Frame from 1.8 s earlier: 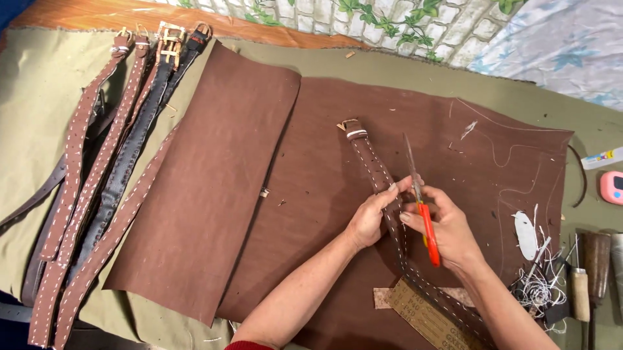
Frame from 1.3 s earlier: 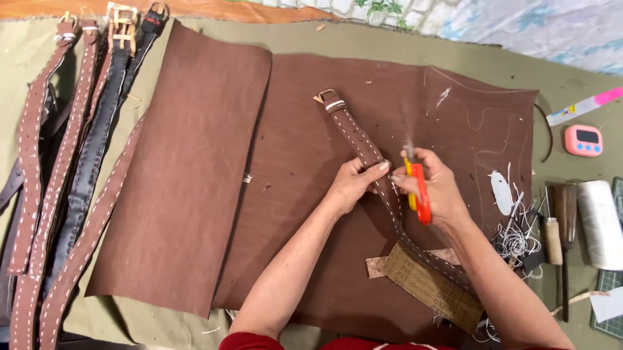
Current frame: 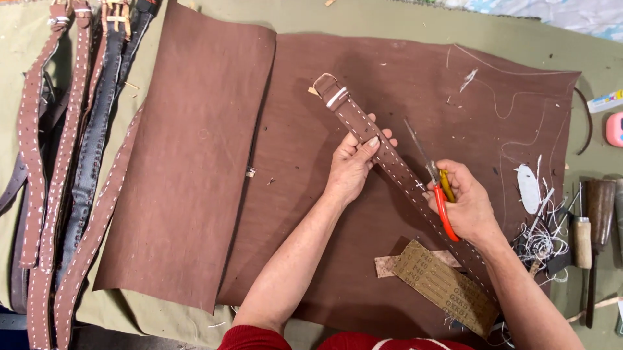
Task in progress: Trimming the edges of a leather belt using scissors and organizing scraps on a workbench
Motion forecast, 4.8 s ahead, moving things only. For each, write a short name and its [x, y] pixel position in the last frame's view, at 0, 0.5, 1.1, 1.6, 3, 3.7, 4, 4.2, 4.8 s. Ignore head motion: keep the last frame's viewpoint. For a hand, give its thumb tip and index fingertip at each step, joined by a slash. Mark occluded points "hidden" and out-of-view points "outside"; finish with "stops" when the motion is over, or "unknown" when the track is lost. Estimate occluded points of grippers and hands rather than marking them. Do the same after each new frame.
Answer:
scissors with red and yellow handles: [437, 183] [446, 176] [438, 208] [428, 207] [440, 200] [434, 172] [435, 135] [425, 109] [463, 175]
brown leather belt with white stitching: [414, 190] [417, 190] [412, 179] [420, 180] [406, 176] [414, 183] [410, 161] [400, 147] [371, 134]
left hand: [378, 141]/[373, 116] [384, 147]/[377, 113] [380, 138]/[382, 123] [380, 140]/[383, 132] [367, 135]/[369, 137] [357, 128]/[359, 119] [383, 143]/[377, 124] [410, 187]/[404, 170] [366, 136]/[367, 141]
right hand: [426, 197]/[438, 165] [433, 185]/[452, 151] [440, 209]/[424, 213] [431, 207]/[416, 215] [444, 203]/[414, 204] [424, 195]/[432, 161] [415, 162]/[424, 130] [403, 136]/[416, 104] [450, 197]/[461, 162]

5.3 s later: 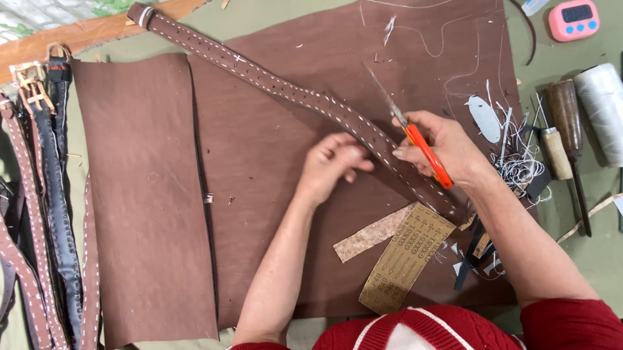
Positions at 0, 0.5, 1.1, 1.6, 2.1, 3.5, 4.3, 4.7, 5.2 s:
scissors with red and yellow handles: [409, 128] [443, 150] [441, 225] [439, 219] [439, 210] [427, 208] stops
brown leather belt with white stitching: [321, 102] [285, 117] [283, 114] [284, 111] [285, 113] [284, 115] [287, 110] [287, 106] [287, 102]
left hand: [359, 151]/[355, 141] [376, 156]/[382, 161] [369, 155]/[365, 167] [368, 155]/[371, 166] [374, 159]/[378, 161] [373, 157]/[377, 141] [373, 157]/[380, 145] [368, 155]/[369, 140] [369, 156]/[369, 151]
right hand: [399, 157]/[399, 121] [431, 164]/[418, 143] [453, 223]/[415, 231] [455, 214]/[415, 230] [451, 197]/[416, 222] [429, 208]/[405, 217] [434, 195]/[403, 214] [427, 213]/[402, 218] [426, 207]/[409, 223]

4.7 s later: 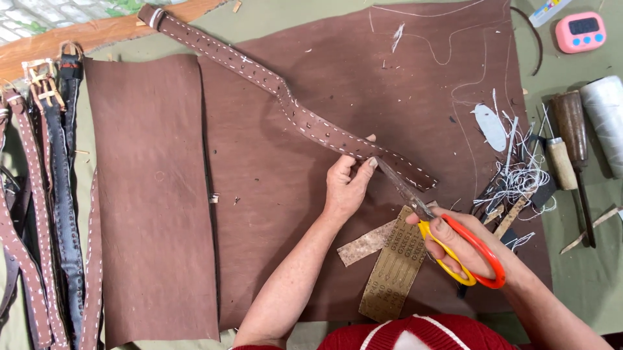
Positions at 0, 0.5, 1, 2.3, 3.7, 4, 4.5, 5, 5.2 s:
scissors with red and yellow handles: [429, 217] [428, 213] [429, 196] [417, 212] [411, 199] [414, 193] [414, 207] [408, 200] [408, 200]
left hand: [373, 160]/[374, 146] [374, 162]/[374, 157] [367, 154]/[368, 149] [364, 152]/[361, 140] [360, 150]/[360, 134] [356, 149]/[359, 134] [352, 148]/[354, 143] [357, 151]/[352, 136] [358, 150]/[352, 137]
right hand: [431, 220]/[406, 224] [430, 214]/[413, 230] [446, 179]/[403, 210] [415, 220]/[430, 254] [399, 202]/[393, 212] [430, 173]/[387, 200] [418, 206]/[388, 209] [411, 184]/[393, 221] [414, 179]/[407, 234]

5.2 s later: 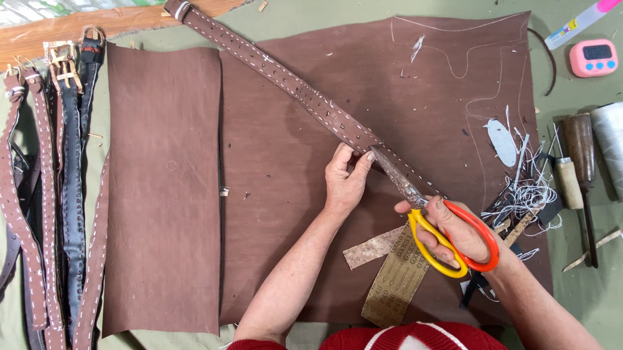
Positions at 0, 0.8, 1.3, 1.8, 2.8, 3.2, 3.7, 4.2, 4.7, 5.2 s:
scissors with red and yellow handles: [422, 205] [424, 204] [416, 201] [422, 203] [416, 200] [420, 192] [414, 206] [405, 194] [431, 168] [416, 184]
brown leather belt with white stitching: [313, 99] [313, 101] [314, 105] [321, 108] [318, 108] [322, 110] [325, 112] [322, 112] [325, 115] [328, 127]
left hand: [371, 154]/[366, 141] [371, 154]/[368, 142] [368, 153]/[367, 143] [369, 154]/[367, 148] [358, 146]/[360, 138] [365, 146]/[366, 134] [361, 145]/[359, 134] [364, 144]/[362, 133] [367, 149]/[362, 139] [309, 129]/[337, 116]
right hand: [429, 184]/[418, 238] [424, 191]/[407, 226] [409, 208]/[407, 188] [439, 195]/[398, 206] [417, 183]/[413, 234] [438, 166]/[403, 216] [411, 198]/[403, 228] [403, 181]/[404, 225] [409, 181]/[429, 147] [406, 203]/[407, 173]

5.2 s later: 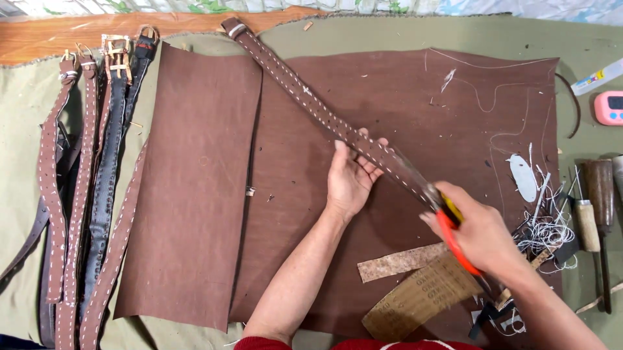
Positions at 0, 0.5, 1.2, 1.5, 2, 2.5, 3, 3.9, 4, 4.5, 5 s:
scissors with red and yellow handles: [438, 204] [505, 232] [541, 254] [620, 242] [453, 167] [452, 163] [444, 168] [391, 151] [392, 152] [410, 138] [370, 126]
brown leather belt with white stitching: [358, 141] [402, 177] [418, 179] [423, 177] [427, 178] [428, 176] [427, 180] [384, 156] [386, 161] [396, 165] [376, 153]
left hand: [340, 140]/[367, 132] [346, 140]/[355, 131] [363, 147]/[357, 135] [367, 148]/[362, 138] [364, 150]/[358, 140] [335, 137]/[345, 139] [350, 145]/[348, 117] [350, 145]/[348, 132] [355, 145]/[351, 128] [352, 139]/[352, 135] [356, 137]/[355, 134]
right hand: [426, 221]/[429, 193] [496, 242]/[476, 269] [532, 269]/[514, 259] [581, 245]/[588, 240] [439, 189]/[460, 154] [443, 183]/[454, 154] [438, 192]/[441, 162] [380, 170]/[391, 132] [381, 174]/[387, 136] [394, 159]/[407, 122] [362, 141]/[365, 107]

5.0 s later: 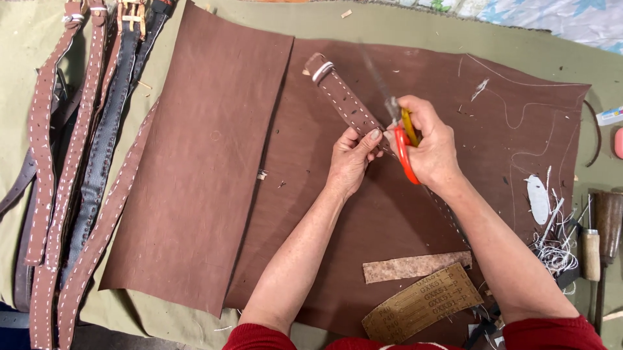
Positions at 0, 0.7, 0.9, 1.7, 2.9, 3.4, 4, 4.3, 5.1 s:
scissors with red and yellow handles: [398, 122] [457, 134] [428, 145] [424, 207] [450, 206] [545, 183] [604, 174] [616, 196] outside
brown leather belt with white stitching: [397, 151] [427, 166] [415, 158] [391, 214] [397, 216] [435, 275] [502, 304] [550, 323] [545, 315]
left hand: [378, 131]/[376, 128] [377, 131]/[374, 131] [376, 131]/[374, 125] [335, 110]/[356, 100] [369, 124]/[371, 116] [436, 189]/[443, 177] [502, 204]/[494, 192] [550, 191]/[544, 160] [555, 194]/[543, 168]
right hand: [386, 135]/[397, 101] [432, 150]/[451, 118] [413, 158]/[428, 129] [409, 222]/[420, 191] [429, 217]/[446, 189] [494, 194]/[528, 159] [550, 187]/[587, 149] [560, 202]/[621, 164] [563, 202]/[615, 164]

